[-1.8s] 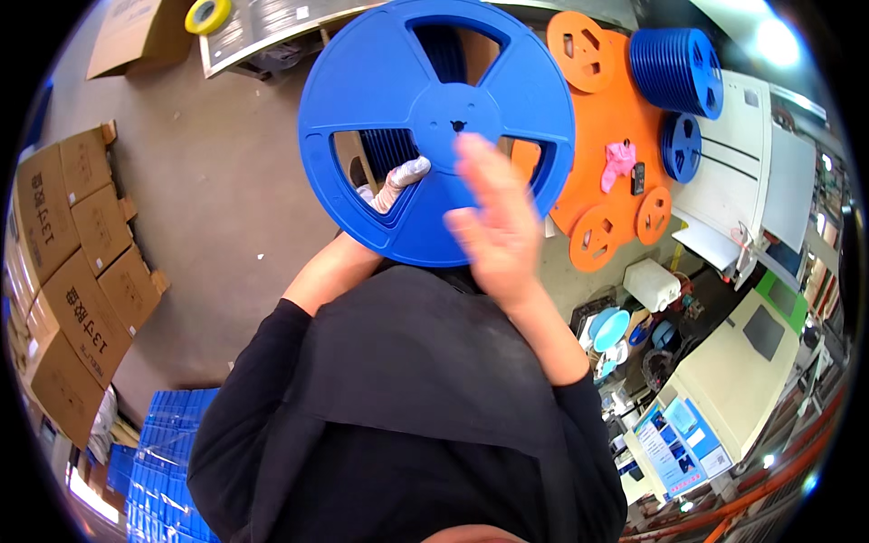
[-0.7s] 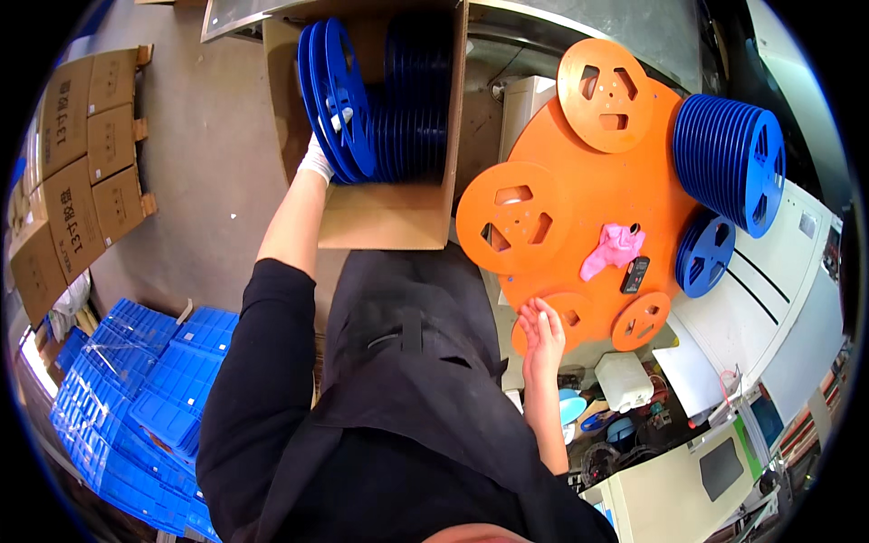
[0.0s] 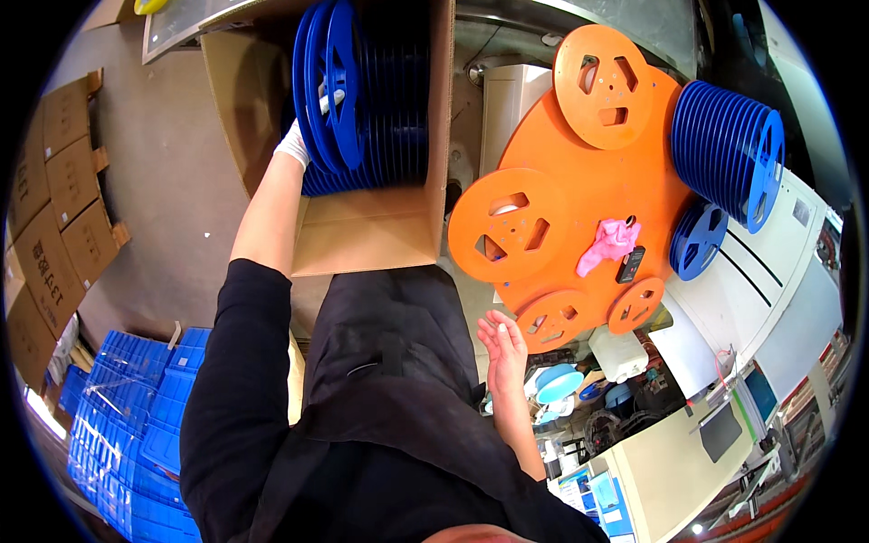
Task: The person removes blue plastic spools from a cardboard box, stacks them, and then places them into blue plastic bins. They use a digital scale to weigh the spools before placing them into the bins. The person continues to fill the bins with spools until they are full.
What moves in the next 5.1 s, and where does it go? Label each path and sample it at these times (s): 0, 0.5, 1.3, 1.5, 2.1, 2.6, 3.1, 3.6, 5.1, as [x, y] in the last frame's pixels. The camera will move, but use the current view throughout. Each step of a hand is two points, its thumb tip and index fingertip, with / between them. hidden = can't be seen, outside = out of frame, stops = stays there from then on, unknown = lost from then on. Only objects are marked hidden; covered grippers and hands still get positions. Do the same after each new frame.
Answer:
stack of blue plastic spools: [747, 163] [747, 163] [773, 186] [754, 164] [742, 198] [541, 410] [482, 474] [515, 480] [550, 474]
left hand: [338, 95]/[336, 89] [311, 93]/[323, 92] [315, 259]/[318, 268] [314, 289]/[312, 283] [314, 265]/[319, 263] [264, 227]/[267, 211] [431, 379]/[467, 345] [512, 477]/[563, 477] [318, 201]/[303, 151]
right hand: [502, 324]/[496, 313] [492, 320]/[485, 309] [746, 153]/[763, 162] [724, 93]/[722, 111] [676, 167]/[681, 165] [638, 444]/[623, 423] [590, 499]/[569, 481] [575, 507]/[559, 492] [599, 506]/[587, 487]

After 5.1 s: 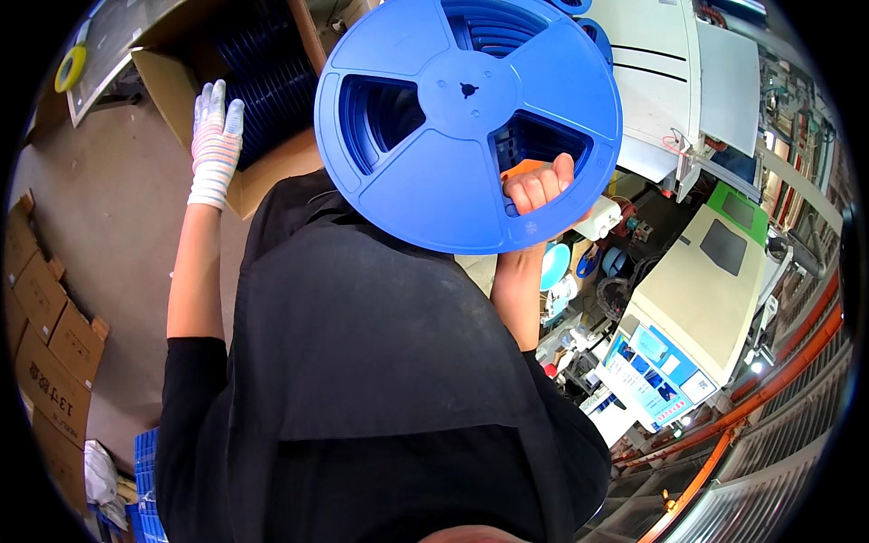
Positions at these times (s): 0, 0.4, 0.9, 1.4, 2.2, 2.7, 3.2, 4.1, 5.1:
stack of blue plastic spools: [468, 109] [468, 113] [461, 104] [441, 117] [449, 122] [445, 103] [451, 85] [382, 113] [402, 142]
small bunch of blue plastic spools: hidden hidden hidden [244, 91] [242, 79] [197, 85] [147, 118] [331, 116] [231, 116]
left hand: [238, 104]/[219, 80] [245, 112]/[237, 86] [331, 97]/[303, 61] [259, 113]/[316, 70] [206, 106]/[296, 56] [157, 132]/[243, 65] [116, 181]/[170, 92] [342, 142]/[342, 104] [203, 135]/[258, 95]
right hand: [599, 206]/[568, 189] [589, 231]/[559, 215] [581, 194]/[553, 170] [512, 146]/[486, 113] [556, 184]/[529, 154] [564, 209]/[540, 183] [573, 213]/[551, 189] [345, 204]/[346, 151] [507, 179]/[466, 158]

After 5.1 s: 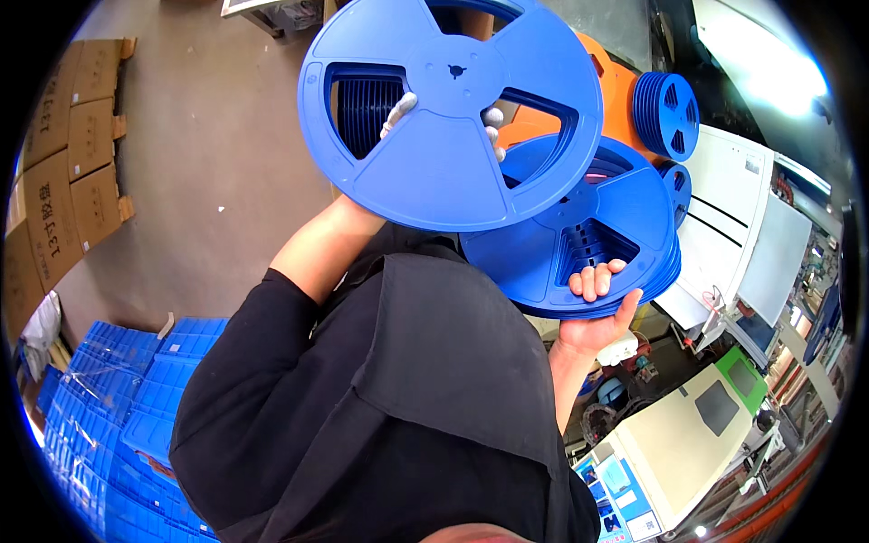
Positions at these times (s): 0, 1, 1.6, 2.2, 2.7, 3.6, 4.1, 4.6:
stack of blue plastic spools: [573, 221] [608, 188] [595, 164] [568, 212] [555, 213] [508, 233] [510, 220] [532, 187]
small bunch of blue plastic spools: [452, 98] [374, 71] [486, 113] [415, 84] [414, 88] [357, 67] [374, 74] [377, 53]
left hand: [412, 93]/[488, 99] [374, 90]/[417, 89] [505, 169]/[523, 144] [377, 111]/[461, 105] [377, 89]/[445, 89] [369, 65]/[374, 72] [377, 68]/[384, 79] [339, 135]/[343, 145]
right hand: [644, 293]/[619, 262] [668, 322]/[646, 301] [520, 230]/[527, 188] [626, 246]/[606, 223] [620, 248]/[602, 227] [570, 276]/[551, 266] [567, 271]/[545, 261] [623, 272]/[595, 254]

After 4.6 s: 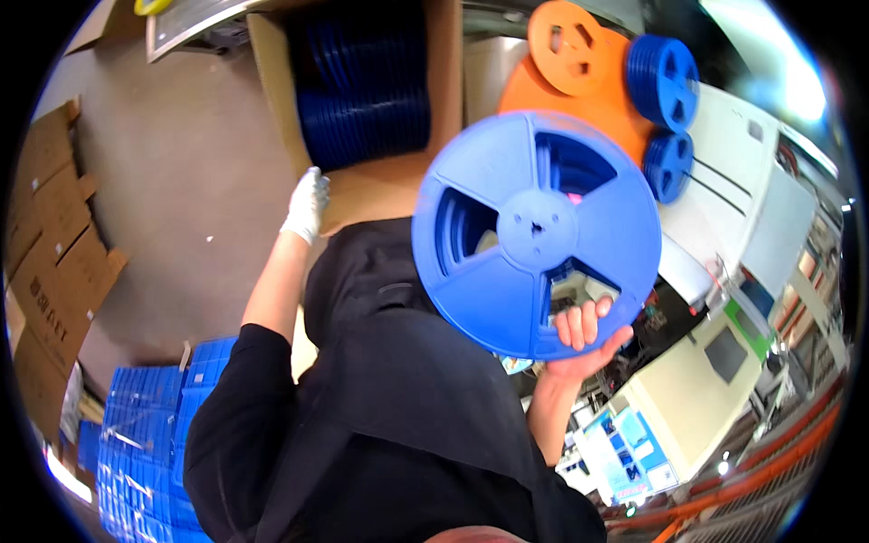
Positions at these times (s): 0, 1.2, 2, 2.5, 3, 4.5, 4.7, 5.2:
stack of blue plastic spools: [536, 233] [593, 251] [595, 282] [611, 275] [597, 267] [596, 226] [615, 260] [600, 249]
small bunch of blue plastic spools: hidden hidden hidden hidden [426, 192] [329, 135] [511, 196] [407, 185]
left hand: [311, 163]/[319, 167] [639, 264]/[688, 236] [622, 304]/[679, 280] [535, 245]/[528, 186] [400, 231]/[487, 189] [378, 182]/[383, 127] [510, 237]/[501, 145] [388, 236]/[462, 188]
right hand: [630, 329]/[604, 312] [661, 368]/[627, 350] [648, 407]/[610, 387] [671, 382]/[642, 354] [633, 310]/[622, 270] [647, 332]/[651, 274] [565, 337]/[580, 245] [605, 290]/[614, 247]

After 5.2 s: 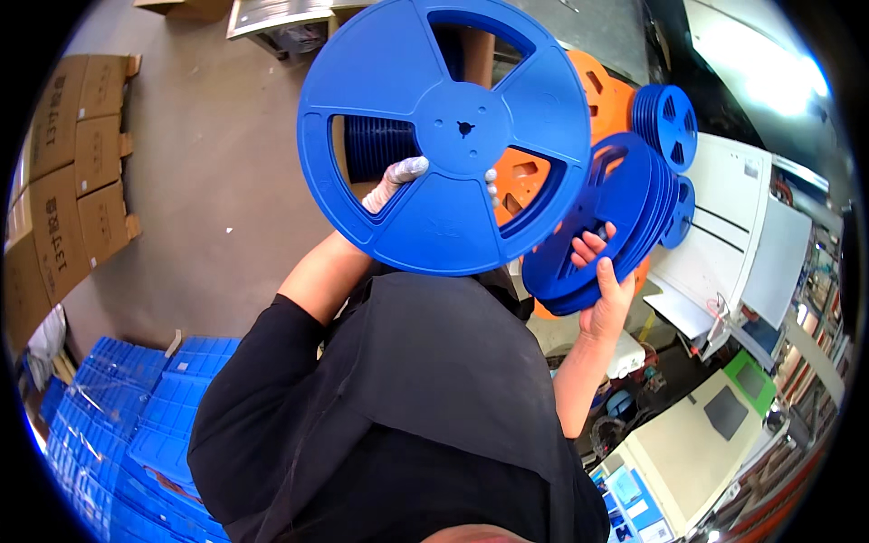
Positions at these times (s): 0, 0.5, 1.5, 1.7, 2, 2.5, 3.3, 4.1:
stack of blue plastic spools: [600, 224] [584, 229] [589, 181] [558, 157] [614, 175] [577, 227] [519, 212] [516, 212]
small bunch of blue plastic spools: [448, 133] [436, 111] [443, 137] [446, 145] [435, 135] [415, 116] [348, 103] [358, 99]
left hand: [429, 159]/[488, 153] [401, 112]/[477, 122] [465, 165]/[475, 152] [497, 186]/[510, 174] [441, 163]/[478, 156] [377, 124]/[446, 117] [366, 112]/[363, 105] [369, 90]/[368, 93]
right hand: [606, 255]/[613, 229] [645, 281]/[629, 251] [611, 266]/[590, 201] [499, 258]/[521, 185] [632, 253]/[628, 216] [652, 249]/[629, 224] [558, 257]/[543, 247] [550, 253]/[535, 247]

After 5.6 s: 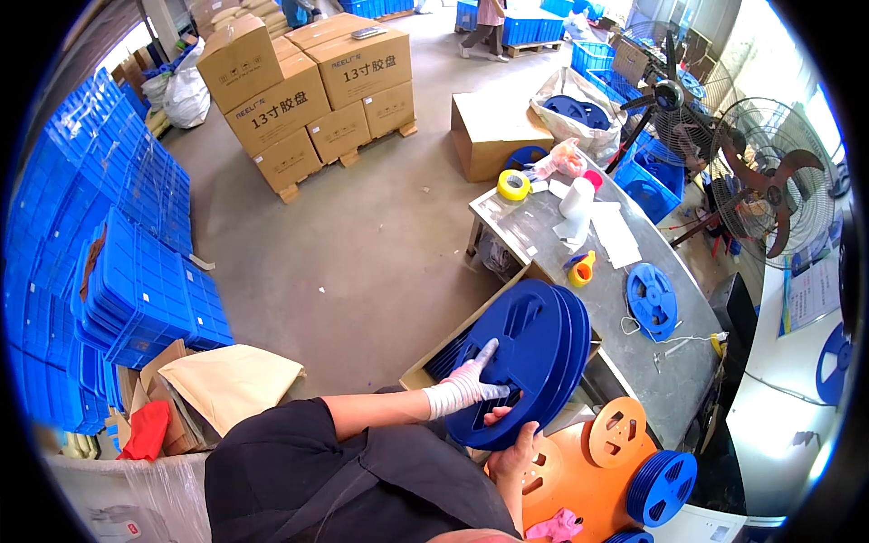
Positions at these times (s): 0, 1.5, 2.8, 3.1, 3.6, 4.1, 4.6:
stack of blue plastic spools: [523, 364] [574, 449] [567, 434] [580, 432] [592, 406] [529, 351] [503, 338]
left hand: [509, 394]/[495, 342] [496, 331]/[536, 355] [487, 297]/[534, 326] [456, 280]/[510, 304] [505, 328]/[519, 333] [511, 351]/[542, 377] [496, 336]/[510, 356]
right hand: [543, 422]/[529, 395] [595, 481]/[587, 464] [609, 506]/[599, 480] [600, 513]/[604, 490] [611, 465]/[599, 436] [571, 424]/[595, 406] [574, 464]/[580, 452]

